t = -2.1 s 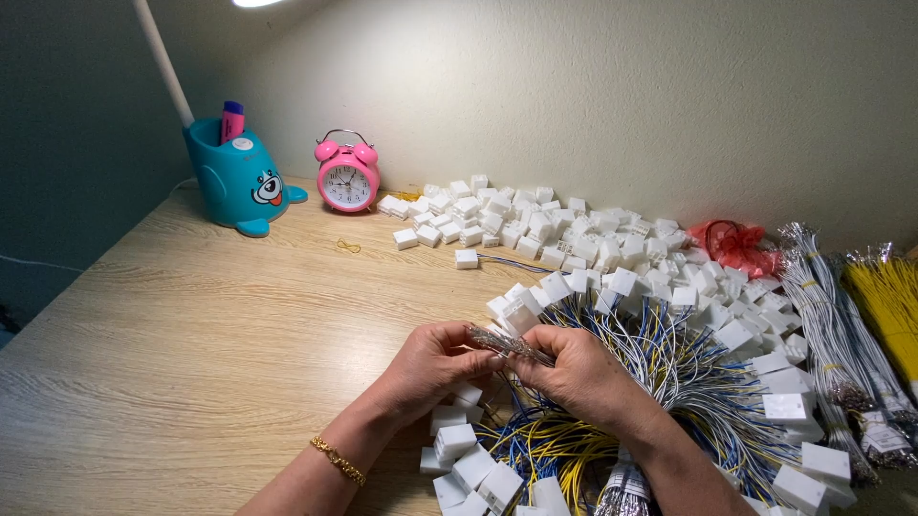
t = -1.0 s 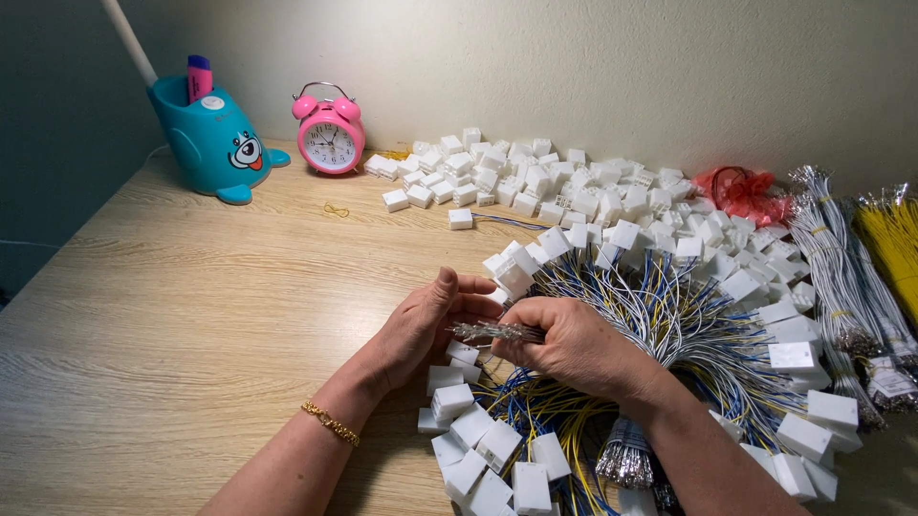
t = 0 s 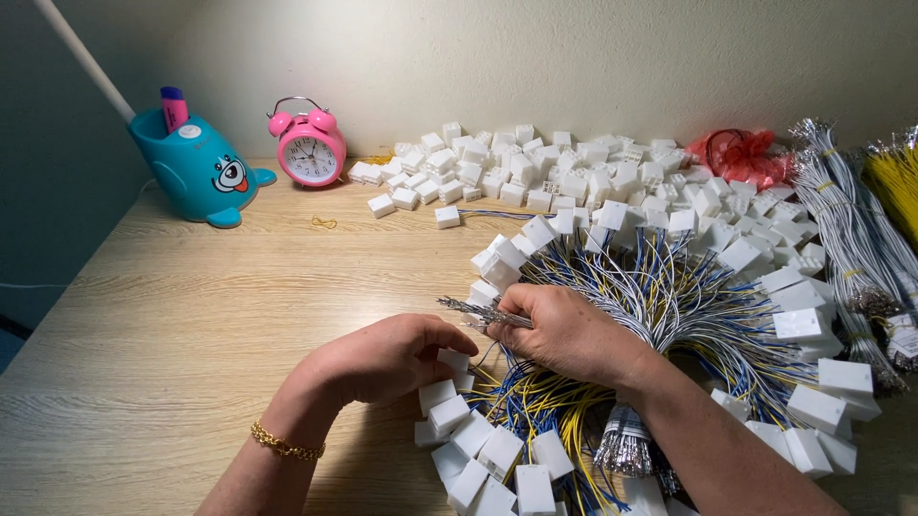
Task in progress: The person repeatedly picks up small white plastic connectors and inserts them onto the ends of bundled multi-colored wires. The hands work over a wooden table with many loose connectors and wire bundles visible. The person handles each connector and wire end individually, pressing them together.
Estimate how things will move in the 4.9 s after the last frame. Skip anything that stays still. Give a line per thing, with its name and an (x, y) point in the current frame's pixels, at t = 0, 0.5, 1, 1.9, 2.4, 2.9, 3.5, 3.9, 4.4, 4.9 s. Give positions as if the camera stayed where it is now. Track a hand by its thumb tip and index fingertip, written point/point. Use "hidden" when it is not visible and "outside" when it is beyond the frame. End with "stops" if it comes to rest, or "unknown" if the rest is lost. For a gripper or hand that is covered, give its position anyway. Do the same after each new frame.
bundle of grey wires with metal tips: (495, 314) (495, 318) (494, 326) (489, 326) (483, 326) (482, 285) stops
white plastic connector: (453, 360) (456, 338) (454, 342) (455, 342) (461, 341) (460, 328) (467, 306) stops
left hand: (450, 372)/(473, 358) (460, 341)/(474, 329) (460, 341)/(472, 329) (460, 344)/(475, 331) (464, 342)/(477, 329) (465, 328)/(470, 313) (457, 317)/(451, 312) (469, 449)/(485, 397) (584, 499)/(528, 395) (522, 356)/(507, 384)
right hand: (499, 328)/(507, 333) (500, 335)/(504, 339) (508, 345)/(507, 341) (496, 342)/(502, 340) (484, 340)/(494, 338) (488, 304)/(488, 311) (483, 304)/(488, 326) (491, 307)/(498, 317) stops

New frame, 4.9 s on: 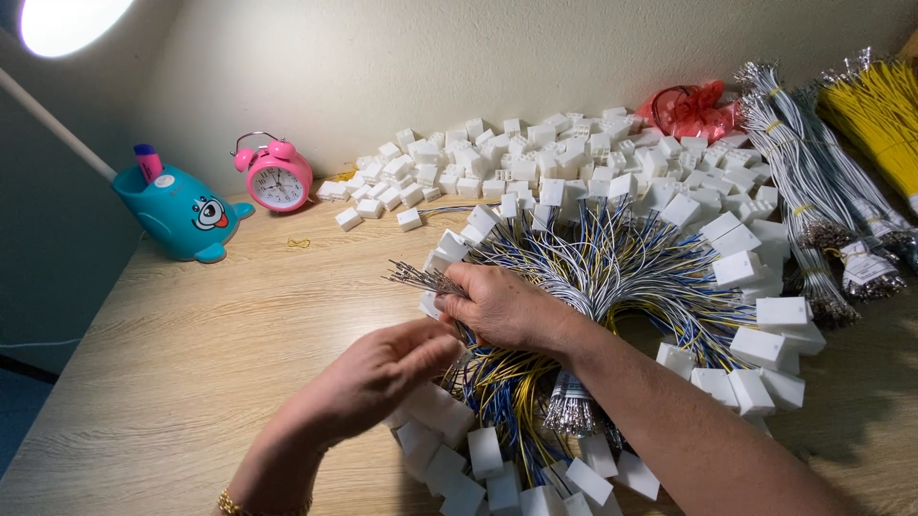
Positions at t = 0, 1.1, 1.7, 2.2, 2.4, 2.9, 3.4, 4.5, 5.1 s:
bundle of grey wires with metal tips: (433, 281) (435, 302) (434, 300) (437, 290) (429, 288) (429, 292) (428, 281) (442, 285) (443, 287)
white plastic connector: hidden hidden (401, 395) (403, 332) (399, 316) stops
left hand: (455, 342)/(451, 371) (416, 403)/(440, 350) (405, 423)/(444, 391) (394, 338)/(421, 309) (382, 316)/(410, 302) (383, 314)/(403, 302) (380, 310)/(401, 298) (387, 306)/(406, 301) (389, 306)/(406, 303)
right hand: (438, 301)/(454, 310) (436, 311)/(444, 307) (427, 319)/(440, 317) (422, 305)/(433, 313) (421, 307)/(427, 317) (425, 317)/(440, 322) (418, 302)/(418, 308) (434, 301)/(448, 309) (438, 302)/(448, 310)

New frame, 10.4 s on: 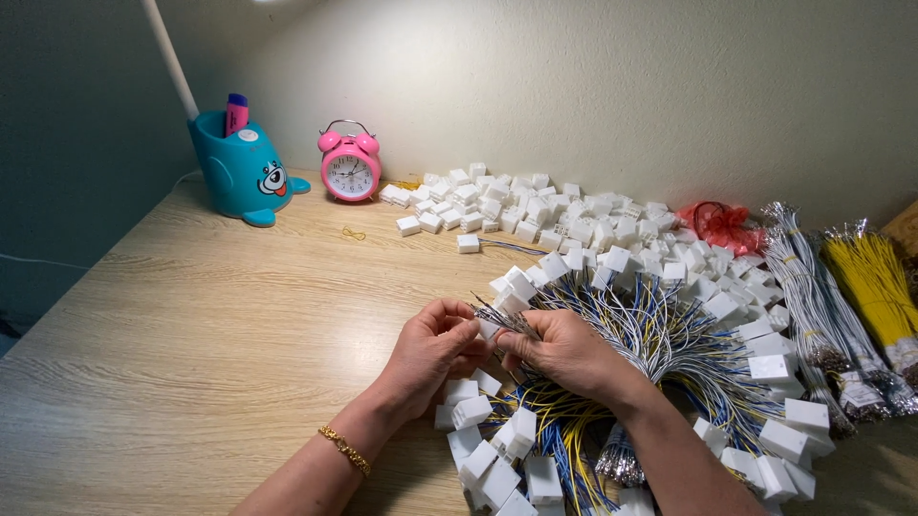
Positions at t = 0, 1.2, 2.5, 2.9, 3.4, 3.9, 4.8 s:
bundle of grey wires with metal tips: (511, 321) (519, 314) (539, 318) (545, 312) (544, 316) (536, 332) (530, 332)
left hand: (475, 322)/(474, 314) (475, 322)/(479, 321) (519, 378)/(493, 344) (562, 477)/(523, 377) (493, 351)/(508, 342) (488, 345)/(499, 343) (492, 341)/(502, 341)
right hand: (492, 340)/(505, 371) (504, 326)/(514, 348) (527, 331)/(527, 345) (535, 326)/(531, 339) (533, 332)/(521, 336) (527, 346)/(558, 357) (527, 350)/(552, 354)

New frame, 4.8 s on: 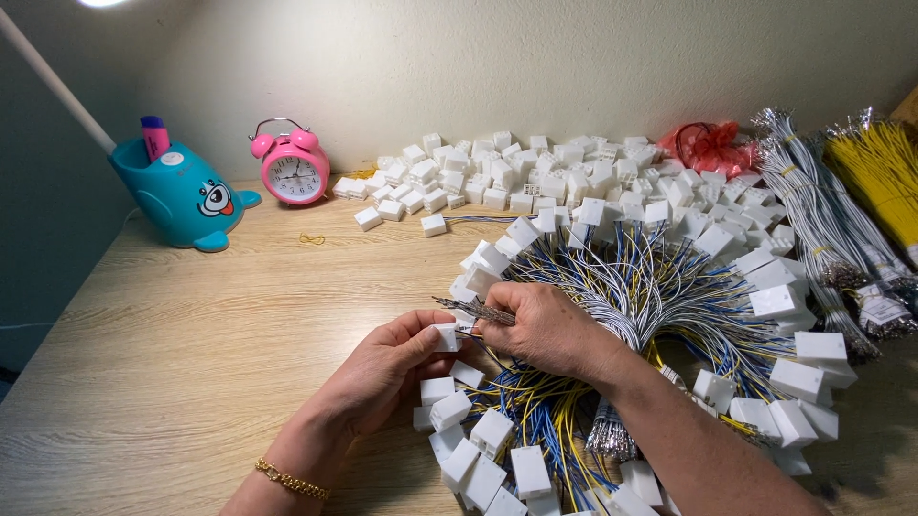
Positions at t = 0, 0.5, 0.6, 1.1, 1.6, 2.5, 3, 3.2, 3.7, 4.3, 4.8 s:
bundle of grey wires with metal tips: (485, 311) (479, 315) (476, 311) (473, 314) (473, 314) (457, 324) (467, 309) (466, 313) (472, 302) stops
left hand: (442, 329)/(456, 326) (445, 326)/(450, 334) (447, 325)/(461, 324) (446, 324)/(453, 330) (448, 328)/(461, 326) (436, 320)/(435, 298) (427, 316)/(432, 303) (421, 308)/(431, 306) (424, 310)/(429, 307) (431, 316)/(429, 299) (439, 322)/(431, 298)
right hand: (485, 331)/(511, 330) (468, 329)/(493, 336) (466, 326)/(489, 335) (465, 328)/(490, 337) (467, 329)/(485, 334) (449, 345)/(464, 360) (455, 337)/(454, 342) (453, 340)/(464, 351) (457, 320)/(461, 337) (464, 320)/(466, 324) (456, 316)/(461, 327)

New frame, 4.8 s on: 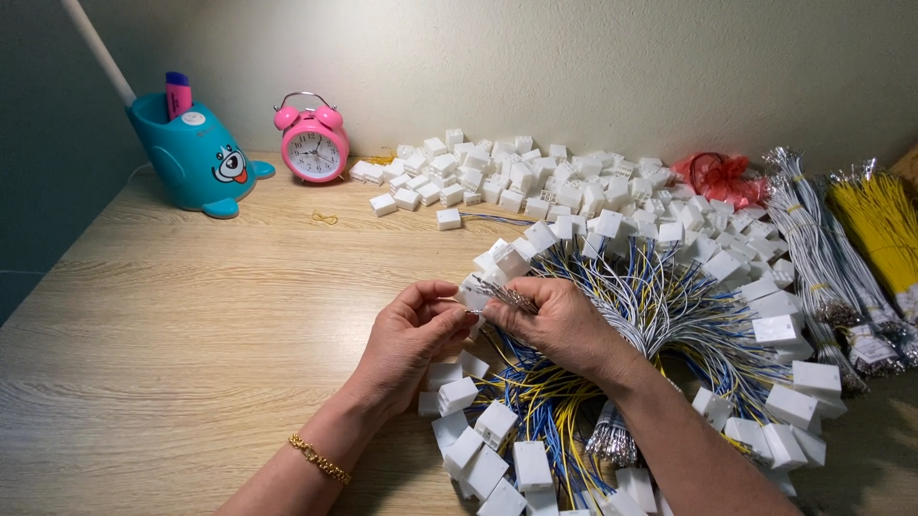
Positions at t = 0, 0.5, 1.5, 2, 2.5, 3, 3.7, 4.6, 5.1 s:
bundle of grey wires with metal tips: (506, 295) (507, 317) (505, 303) (524, 333) (533, 344) (529, 356) (522, 355) (514, 346) (508, 341)
white plastic connector: (473, 364) (473, 364) (471, 375) (466, 341) (468, 338) stops
left hand: (465, 314)/(457, 290) (454, 309)/(458, 287) (485, 383)/(504, 366) (465, 344)/(477, 323) (462, 341)/(472, 320) (467, 339)/(476, 323) (469, 334)/(480, 326) stops
right hand: (486, 310)/(489, 321) (488, 332)/(490, 341) (497, 317)/(499, 329) (511, 341)/(508, 341) (511, 350)/(519, 348) (512, 339)/(521, 345) (508, 337)/(515, 346) stops

